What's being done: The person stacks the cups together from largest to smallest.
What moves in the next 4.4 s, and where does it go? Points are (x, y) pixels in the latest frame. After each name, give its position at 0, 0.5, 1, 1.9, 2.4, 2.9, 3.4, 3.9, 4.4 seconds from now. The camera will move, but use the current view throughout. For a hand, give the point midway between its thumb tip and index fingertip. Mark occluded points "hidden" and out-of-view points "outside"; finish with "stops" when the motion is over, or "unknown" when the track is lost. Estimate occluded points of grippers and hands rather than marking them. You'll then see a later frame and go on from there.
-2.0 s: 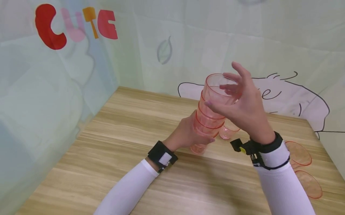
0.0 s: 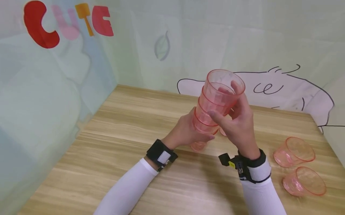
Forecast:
right hand: (212, 98) (211, 99) (211, 105) (217, 104) (223, 107) (236, 106) (239, 107) (243, 108) (242, 108)

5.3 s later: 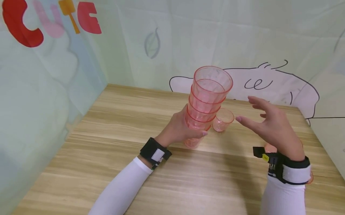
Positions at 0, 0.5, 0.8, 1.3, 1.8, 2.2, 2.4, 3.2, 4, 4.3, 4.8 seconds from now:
clear pink plastic cup: (271, 149) (271, 149) (271, 149) (271, 149) (271, 149) (271, 149) (271, 149) (271, 149) (271, 149) (279, 144) (276, 142)
right hand: (235, 109) (236, 111) (239, 112) (242, 114) (248, 115) (257, 118) (263, 118) (273, 122) (275, 129) (273, 133) (271, 135)

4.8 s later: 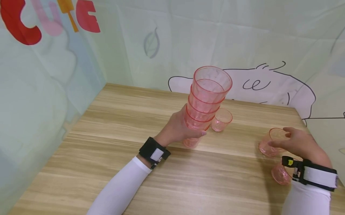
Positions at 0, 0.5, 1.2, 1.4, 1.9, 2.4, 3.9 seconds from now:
clear pink plastic cup: (275, 142) (275, 133) (268, 120) (268, 117) (269, 114) (273, 110) hidden
right hand: (268, 135) (264, 125) (258, 113) (259, 110) (259, 107) (263, 103) (263, 101)

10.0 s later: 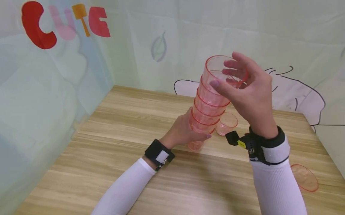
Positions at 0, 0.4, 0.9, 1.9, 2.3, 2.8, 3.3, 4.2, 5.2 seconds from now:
right hand: (215, 69) (212, 69) (217, 70) (219, 89) (224, 94) (227, 96) (227, 97) (223, 101) (220, 106)

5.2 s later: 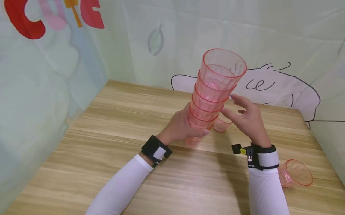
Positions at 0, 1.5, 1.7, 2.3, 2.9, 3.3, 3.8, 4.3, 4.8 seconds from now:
small clear pink plastic cup: (223, 122) (223, 122) (223, 122) (223, 122) (224, 121) (224, 121) (227, 116) (229, 112) (233, 106)
right hand: (219, 102) (215, 109) (213, 109) (214, 111) (216, 117) (217, 115) (219, 111) (221, 106) (226, 100)

